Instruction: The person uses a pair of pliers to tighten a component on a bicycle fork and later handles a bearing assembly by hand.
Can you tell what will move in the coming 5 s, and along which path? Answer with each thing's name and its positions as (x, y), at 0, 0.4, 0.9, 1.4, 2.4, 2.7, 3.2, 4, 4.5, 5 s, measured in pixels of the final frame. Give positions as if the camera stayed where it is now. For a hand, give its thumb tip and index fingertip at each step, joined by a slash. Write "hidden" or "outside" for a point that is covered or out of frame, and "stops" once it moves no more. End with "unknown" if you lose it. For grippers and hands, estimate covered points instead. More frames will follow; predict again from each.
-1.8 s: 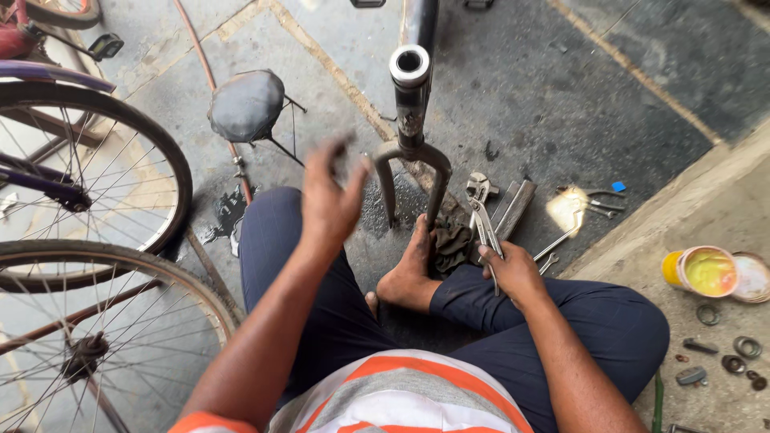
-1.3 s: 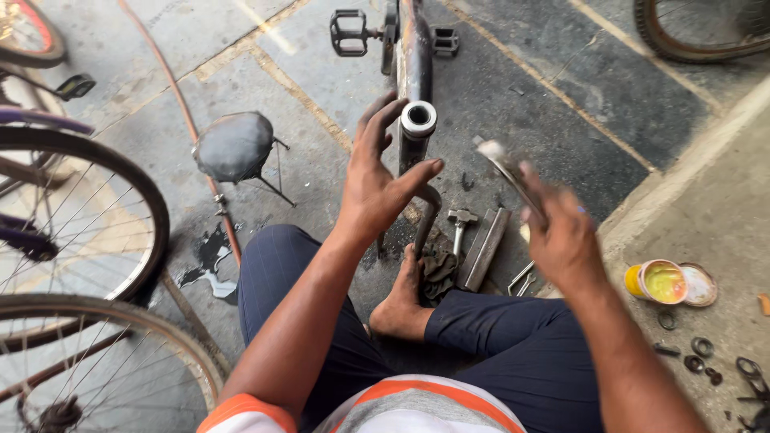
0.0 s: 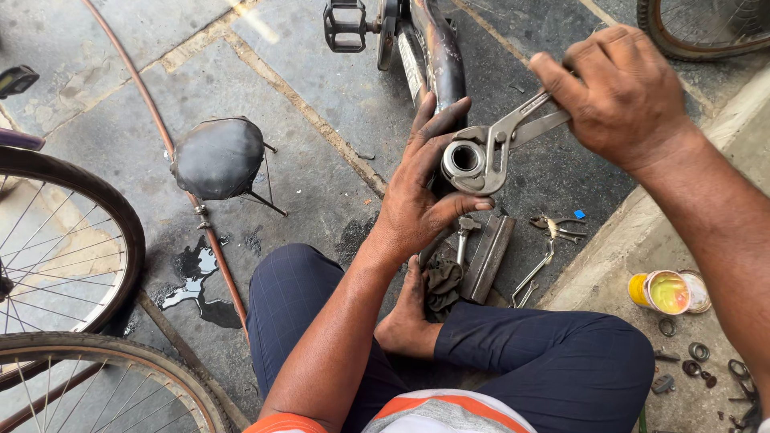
silver tongue-and-groove pliers: (508, 132) (507, 130) (512, 127) (514, 129) (535, 127) (577, 160) (488, 269) (483, 275) (480, 256) (474, 267)
left hand: (491, 215)/(476, 137) (500, 206)/(469, 121) (503, 193)/(478, 129) (485, 220)/(433, 119) (452, 225)/(440, 206) (453, 228)/(440, 206) (451, 234)/(439, 207) stops
right hand: (551, 72)/(538, 60) (555, 91)/(531, 67) (565, 86)/(583, 67) (529, 97)/(584, 81) (564, 144)/(606, 157) (555, 206)/(563, 216) (485, 293)/(483, 291) (481, 292)/(478, 291) (481, 275)/(479, 274) (479, 286)/(482, 273)

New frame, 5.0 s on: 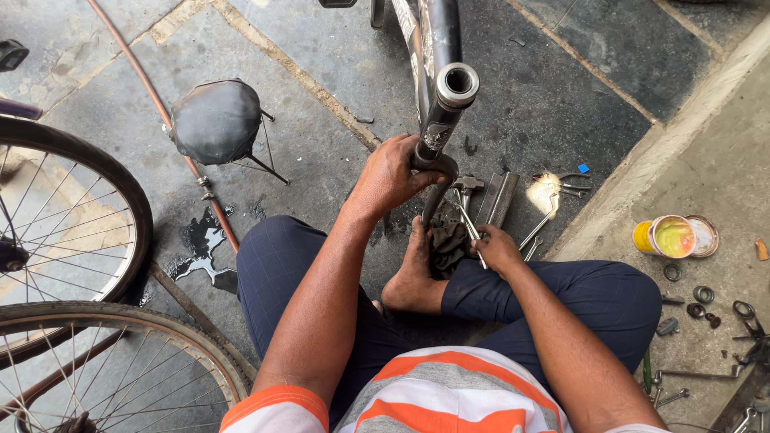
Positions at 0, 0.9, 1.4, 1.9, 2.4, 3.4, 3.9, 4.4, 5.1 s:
black bicycle frame with fork: (439, 129) (451, 125) (463, 115) (452, 120) (468, 118) (440, 115) (453, 94) (435, 78) (419, 108)
left hand: (443, 184)/(430, 156) (424, 191)/(415, 146) (428, 179)/(417, 145) (431, 169)/(423, 138) (436, 168)/(426, 133) (432, 130)/(436, 103) (449, 98)/(442, 88) (442, 98)/(447, 82) (417, 158)/(418, 124)
right hand: (474, 242)/(477, 229) (410, 136)/(452, 101) (423, 125)/(448, 112) (419, 130)/(450, 101) (441, 154)/(490, 90) unknown

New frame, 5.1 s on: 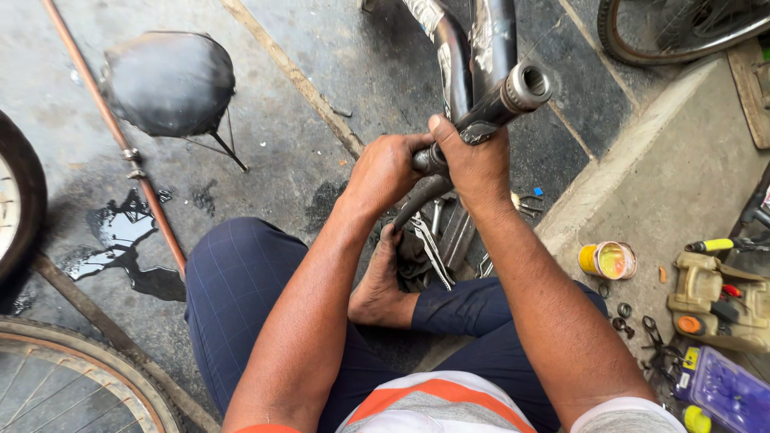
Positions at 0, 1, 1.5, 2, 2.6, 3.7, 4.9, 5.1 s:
silver tongue-and-groove pliers: (430, 247) (430, 247) (412, 230) (477, 211) (531, 212) (563, 83) (559, 70) (556, 72)
black bicycle frame with fork: (480, 125) (486, 146) (486, 146) (486, 146) (486, 146) (479, 127) (495, 130) (495, 134)
left hand: (431, 173)/(438, 138) (413, 169)/(395, 123) (441, 186)/(411, 123) (603, 386)/(632, 369) (589, 361)/(635, 280) (522, 130)/(513, 84) (549, 144)/(515, 66) (546, 144)/(514, 66)
right hand: (435, 121)/(453, 107) (465, 180)/(472, 147) (419, 257)/(422, 235) (453, 230)/(451, 228) (503, 243)/(500, 232) (567, 65)/(568, 48) (571, 43)/(586, 30) (572, 42)/(592, 38)

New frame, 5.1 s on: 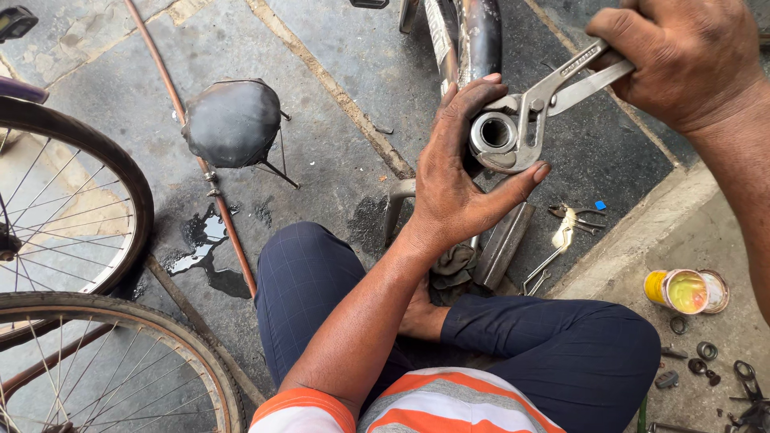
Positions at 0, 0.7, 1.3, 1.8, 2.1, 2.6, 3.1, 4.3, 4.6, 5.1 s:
silver tongue-and-groove pliers: (544, 96) (547, 108) (533, 99) (571, 186) (571, 194) (593, 146) (559, 124) (556, 113) (562, 114) (557, 119)
black bicycle frame with fork: (478, 162) (463, 172) (462, 161) (470, 163) (484, 171) (484, 171) (483, 171) (483, 172) (479, 175) (470, 175)
left hand: (539, 171)/(494, 94) (462, 220)/(447, 184) (463, 212)/(452, 189) (469, 224)/(448, 168) (504, 200)/(462, 110) (550, 192)/(498, 86) (556, 173)/(482, 75) (555, 168)/(481, 108) (476, 210)/(435, 136) (473, 218)/(456, 191)
right hand: (600, 47)/(625, 40) (570, 71)/(634, 68) (569, 102)/(638, 111) (565, 223)/(566, 225) (561, 237)/(580, 227) (583, 190)/(581, 174) (616, 135)/(585, 78) (577, 85)/(639, 76) (585, 84)/(646, 90) (586, 90)/(648, 105)

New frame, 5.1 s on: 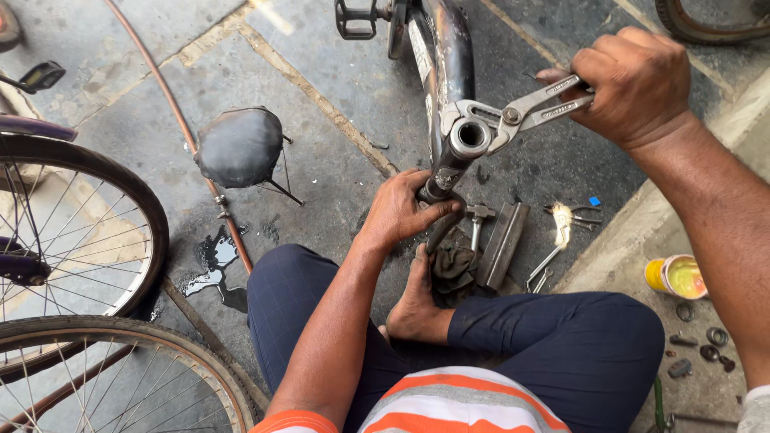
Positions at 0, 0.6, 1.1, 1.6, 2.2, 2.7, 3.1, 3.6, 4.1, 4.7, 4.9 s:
silver tongue-and-groove pliers: (521, 113) (527, 127) (528, 144) (527, 143) (522, 138) (521, 140) (518, 139) (520, 140) (517, 136) (521, 128) (517, 111)
left hand: (456, 211)/(440, 188) (458, 205)/(442, 187) (460, 205)/(443, 187) (462, 199)/(439, 193) (460, 194)/(439, 191) (465, 189)/(416, 117) (495, 175)/(459, 89) (500, 175)/(461, 86) (438, 229)/(423, 176) (443, 226)/(436, 201) (443, 228)/(435, 202)
right hand: (541, 85)/(599, 92) (576, 117)/(620, 144) (593, 167)/(615, 190) (573, 159)/(621, 169) (574, 157)/(613, 142) (576, 155)/(600, 136) (590, 139)/(620, 115) (595, 134)/(640, 150) (598, 140)/(623, 164) (562, 105)/(618, 117) (531, 73)/(584, 68)

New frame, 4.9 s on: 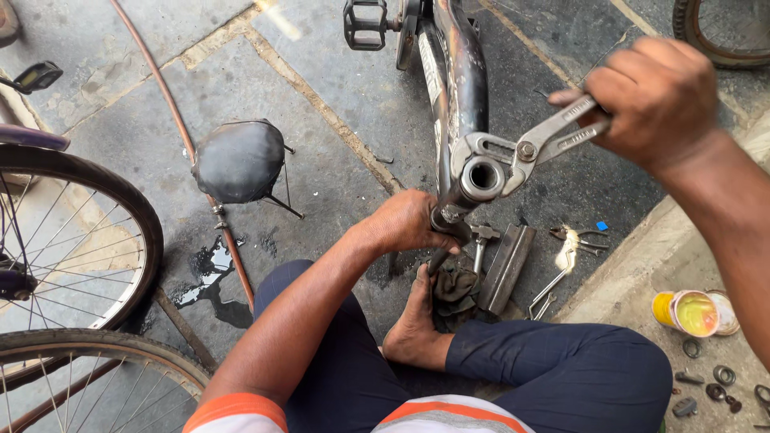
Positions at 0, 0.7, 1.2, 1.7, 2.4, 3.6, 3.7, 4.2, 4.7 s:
silver tongue-and-groove pliers: (537, 144) (544, 165) (545, 177) (544, 169) (547, 178) (547, 169) (547, 160) (542, 142) (542, 180)
black bicycle frame with fork: (456, 204) (460, 196) (462, 192) (465, 195) (469, 193) (460, 193) stops
left hand: (453, 256)/(445, 229) (459, 248)/(453, 223) (462, 254)/(447, 204) (530, 214)/(485, 116) (526, 209)/(488, 119) (457, 248)/(450, 222) (458, 248)/(451, 223) (461, 247)/(450, 222) (462, 248)/(456, 225)
right hand: (554, 107)/(610, 106) (607, 155)/(643, 164) (610, 204)/(643, 198) (636, 198)/(653, 185) (617, 202)/(658, 200) (620, 171)/(643, 191) (600, 146)/(628, 162) (571, 113)/(601, 116) (606, 199)/(647, 194)

